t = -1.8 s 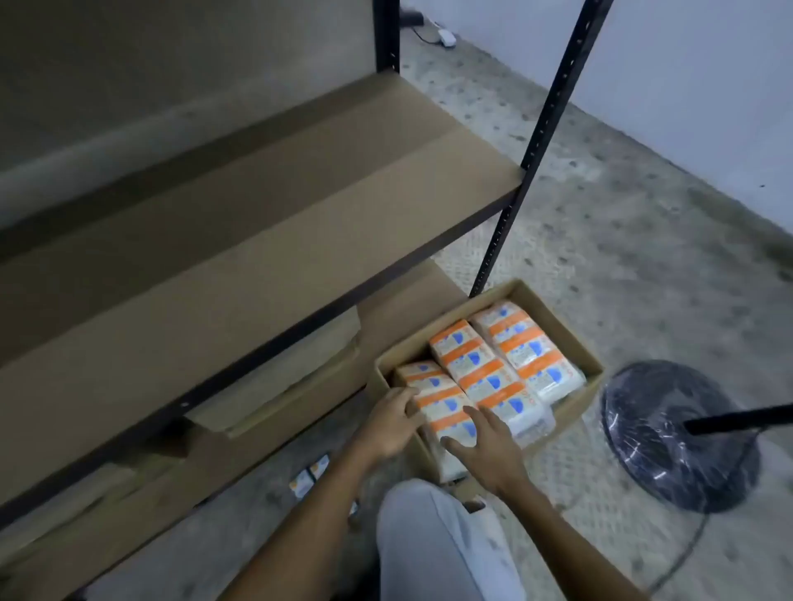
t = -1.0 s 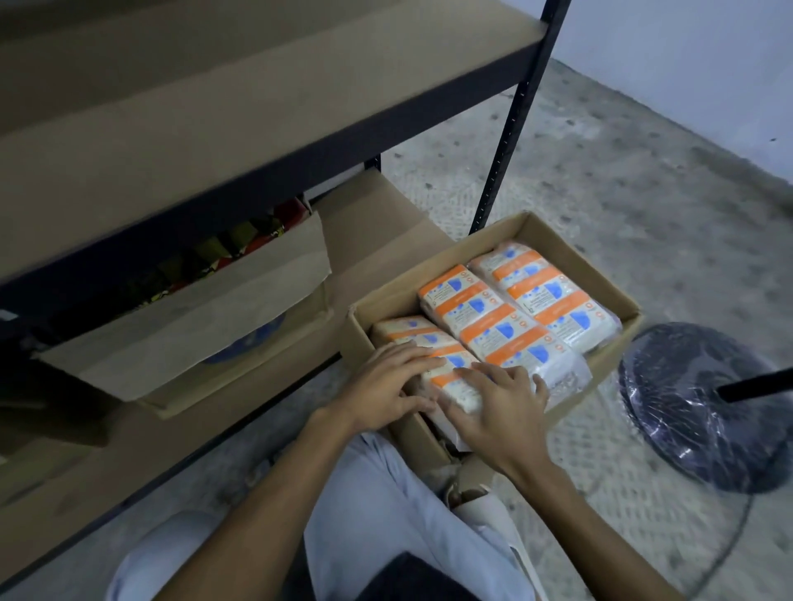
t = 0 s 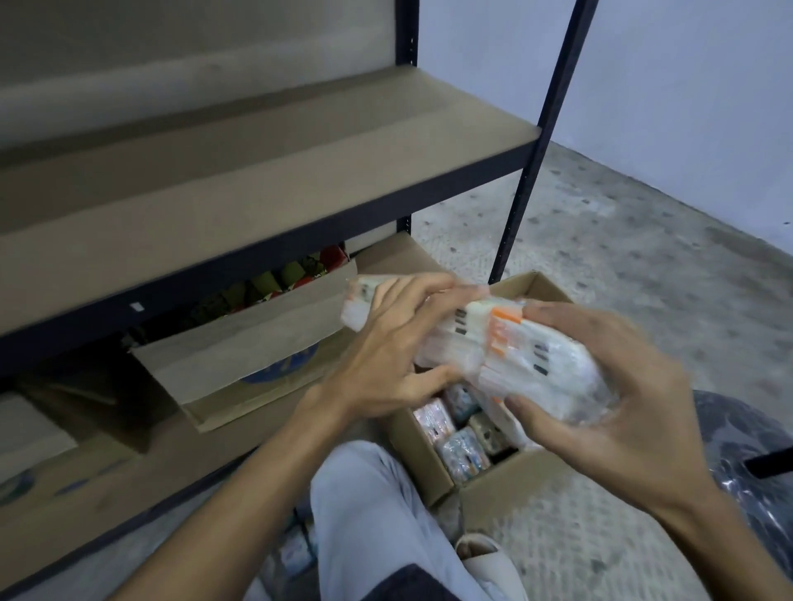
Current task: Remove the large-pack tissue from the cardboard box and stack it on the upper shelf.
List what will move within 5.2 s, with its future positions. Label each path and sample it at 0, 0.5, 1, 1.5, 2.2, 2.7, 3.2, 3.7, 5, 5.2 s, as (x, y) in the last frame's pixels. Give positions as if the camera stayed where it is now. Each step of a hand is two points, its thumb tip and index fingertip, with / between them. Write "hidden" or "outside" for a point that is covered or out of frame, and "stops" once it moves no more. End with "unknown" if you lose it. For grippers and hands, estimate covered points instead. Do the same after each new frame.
large orange-striped tissue pack: (477, 341) (425, 168) (332, 144) (320, 133) (320, 122) (377, 101) (419, 81) (424, 67) (422, 60) (424, 59)
left hand: (467, 360)/(476, 283) (426, 200)/(429, 97) (347, 182)/(345, 114) (313, 189)/(318, 110) (304, 179)/(277, 154) (338, 159)/(321, 144) (371, 139)/(359, 126) stops
right hand: (509, 394)/(525, 314) (470, 223)/(510, 122) (357, 183)/(375, 134) (328, 172)/(344, 129) (321, 171)/(341, 122) (379, 147)/(397, 98) (420, 118)/(438, 76) (428, 101)/(443, 61) (435, 93)/(447, 55) (435, 94)/(448, 51)

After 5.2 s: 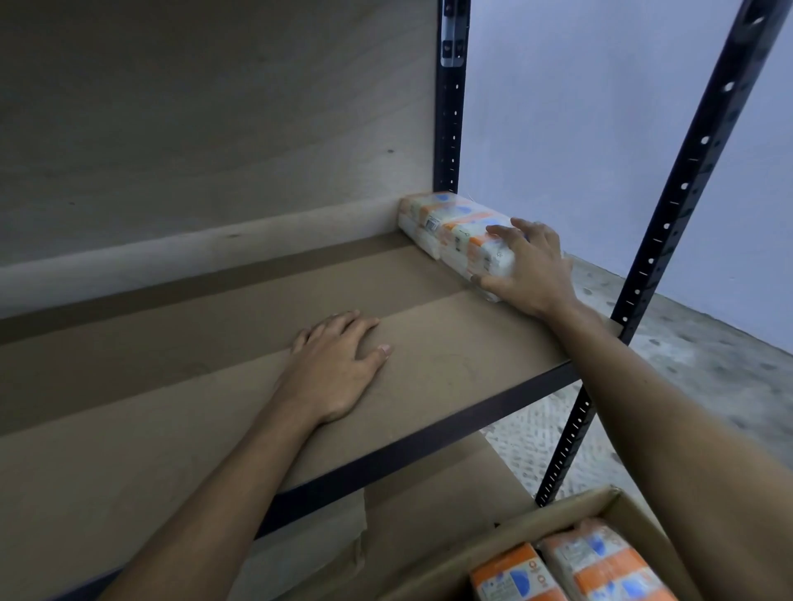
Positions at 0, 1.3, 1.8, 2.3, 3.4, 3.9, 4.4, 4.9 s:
large orange-striped tissue pack: (461, 234) (475, 249) stops
large orange-striped tissue pack: (518, 579) (518, 579) (518, 579) outside (558, 577) (543, 446) (535, 373) (421, 325)
left hand: (386, 339)/(378, 313) (543, 575)/(553, 502) outside outside outside outside outside/(531, 493) (390, 398)/(352, 340)
right hand: (473, 275)/(490, 228) (553, 553)/(548, 494) outside outside outside outside outside (366, 530)/(424, 413)

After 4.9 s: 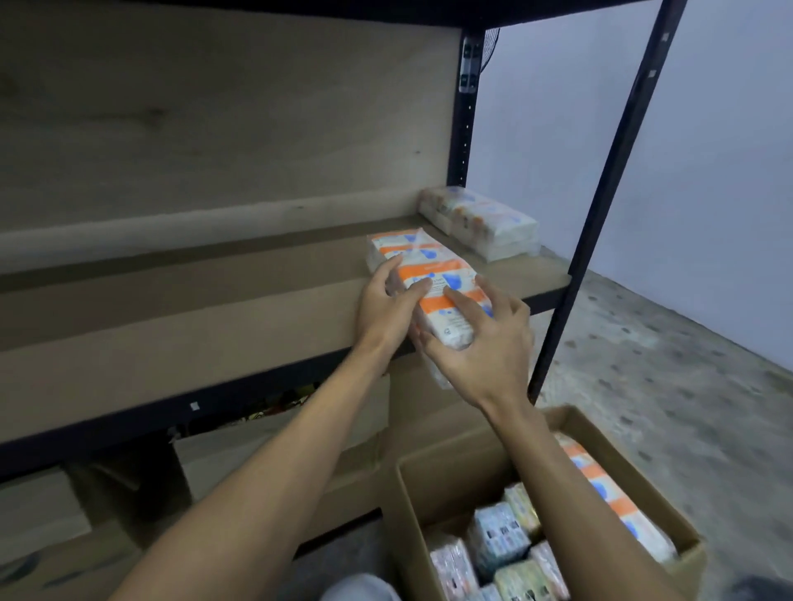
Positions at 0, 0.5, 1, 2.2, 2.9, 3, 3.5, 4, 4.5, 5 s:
large orange-striped tissue pack: (434, 283) (407, 260) (406, 254) (470, 201) (480, 188) (479, 187) (477, 188) (477, 188) (477, 188) (483, 189)
left hand: (430, 282)/(407, 256) (386, 261)/(379, 245) (382, 284)/(373, 273) (416, 274)/(407, 263) (419, 271)/(413, 257) (419, 271)/(413, 257) (419, 271)/(414, 257) (419, 271)/(414, 257) (420, 270)/(413, 257) (429, 285)/(424, 271)
right hand: (422, 326)/(448, 289) (397, 292)/(420, 261) (382, 303)/(423, 253) (471, 225)/(495, 198) (491, 207)/(505, 184) (489, 206)/(503, 183) (490, 210)/(504, 183) (490, 211)/(505, 181) (491, 210)/(512, 179) (477, 287)/(477, 268)

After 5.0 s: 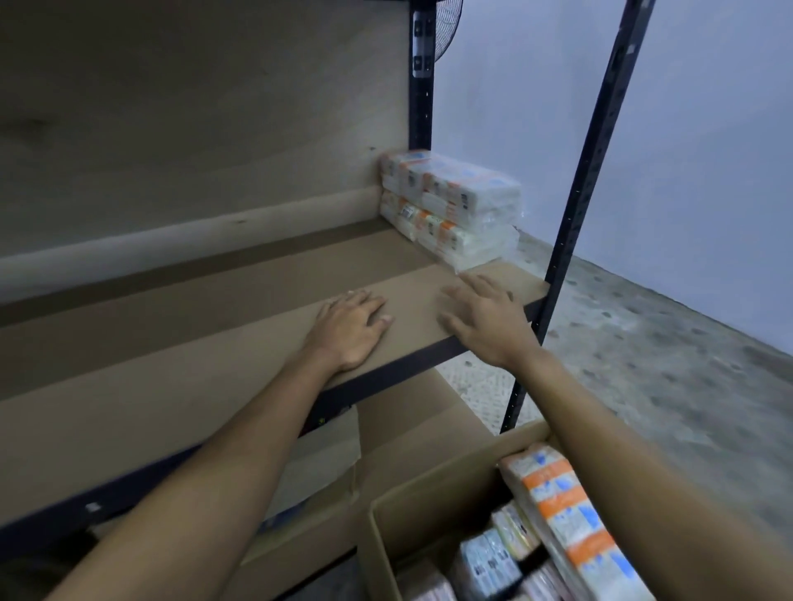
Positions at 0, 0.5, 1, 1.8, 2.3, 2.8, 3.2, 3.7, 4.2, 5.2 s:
large orange-striped tissue pack: (570, 520) (570, 520) (570, 520) (569, 515) (566, 518) (584, 512) (604, 461) (451, 322) (368, 294) (371, 267)
left hand: (389, 311)/(384, 292) (453, 378)/(454, 342) (529, 513)/(521, 470) (576, 535)/(538, 492) (561, 517)/(515, 483) (571, 499)/(533, 455) (589, 458)/(541, 396) (453, 320)/(413, 273) (348, 281)/(329, 262) (336, 295)/(325, 267)
right hand: (444, 310)/(443, 285) (463, 370)/(466, 342) (552, 520)/(565, 487) (569, 564)/(603, 520) (570, 567)/(594, 519) (569, 597)/(591, 519) (593, 562)/(624, 485) (446, 406)/(475, 337) (355, 329)/(377, 280) (370, 303)/(394, 262)

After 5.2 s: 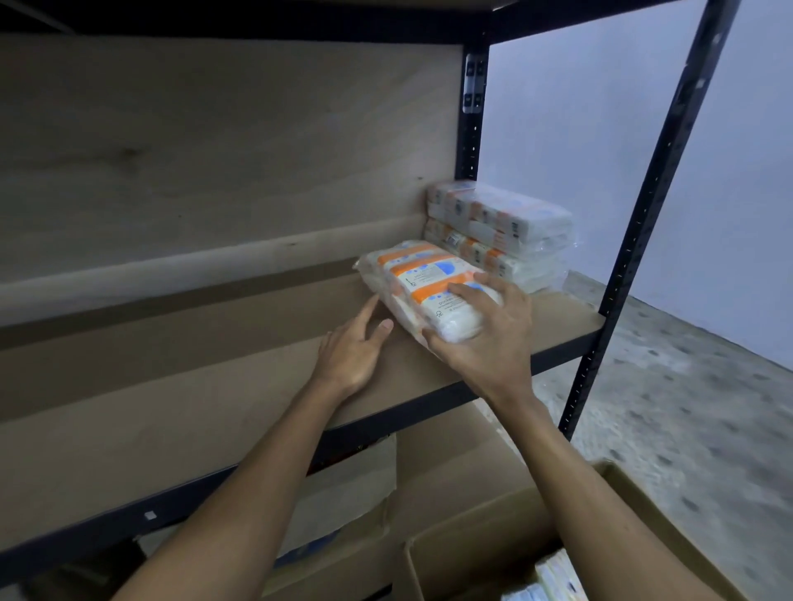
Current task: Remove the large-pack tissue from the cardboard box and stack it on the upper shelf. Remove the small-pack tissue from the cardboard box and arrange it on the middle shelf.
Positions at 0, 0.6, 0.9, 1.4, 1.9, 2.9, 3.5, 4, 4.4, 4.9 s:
large orange-striped tissue pack: (428, 290) (515, 186) (517, 187) (499, 183) (492, 183) (491, 179) (500, 181) stops
left hand: (387, 317)/(376, 289) (430, 314)/(422, 297) (430, 311)/(423, 294) (430, 311)/(423, 293) (430, 311)/(423, 292) (431, 311)/(424, 291) (428, 311)/(424, 298) (457, 356)/(448, 328) (524, 469)/(513, 421) outside
right hand: (426, 326)/(450, 286) (521, 204)/(549, 168) (527, 195)/(550, 164) (514, 197)/(530, 167) (504, 193)/(519, 168) (510, 192)/(529, 157) (528, 233)/(535, 194) (488, 353)/(483, 332) (531, 478)/(528, 443) outside/(553, 593)

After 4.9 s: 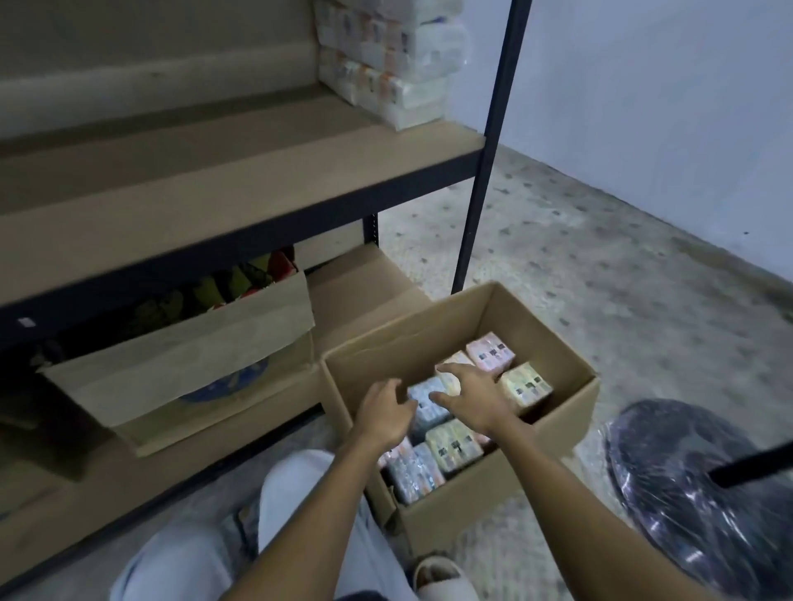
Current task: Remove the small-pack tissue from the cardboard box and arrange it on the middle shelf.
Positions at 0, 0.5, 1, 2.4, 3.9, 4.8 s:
small blue tissue pack: (415, 472) (415, 472) (431, 468) (394, 424) (42, 152) (61, 154)
small yellow tissue pack: (454, 445) (454, 445) (449, 444) (464, 427) (278, 134) (220, 127)
left hand: (415, 399)/(399, 381) (425, 439)/(403, 433) (431, 455)/(407, 438) (401, 402)/(403, 389) outside (100, 212)/(59, 160)
right hand: (430, 394)/(439, 368) (431, 440)/(438, 410) (423, 450)/(446, 429) (464, 390)/(455, 392) (382, 125)/(374, 119) (262, 168)/(287, 129)

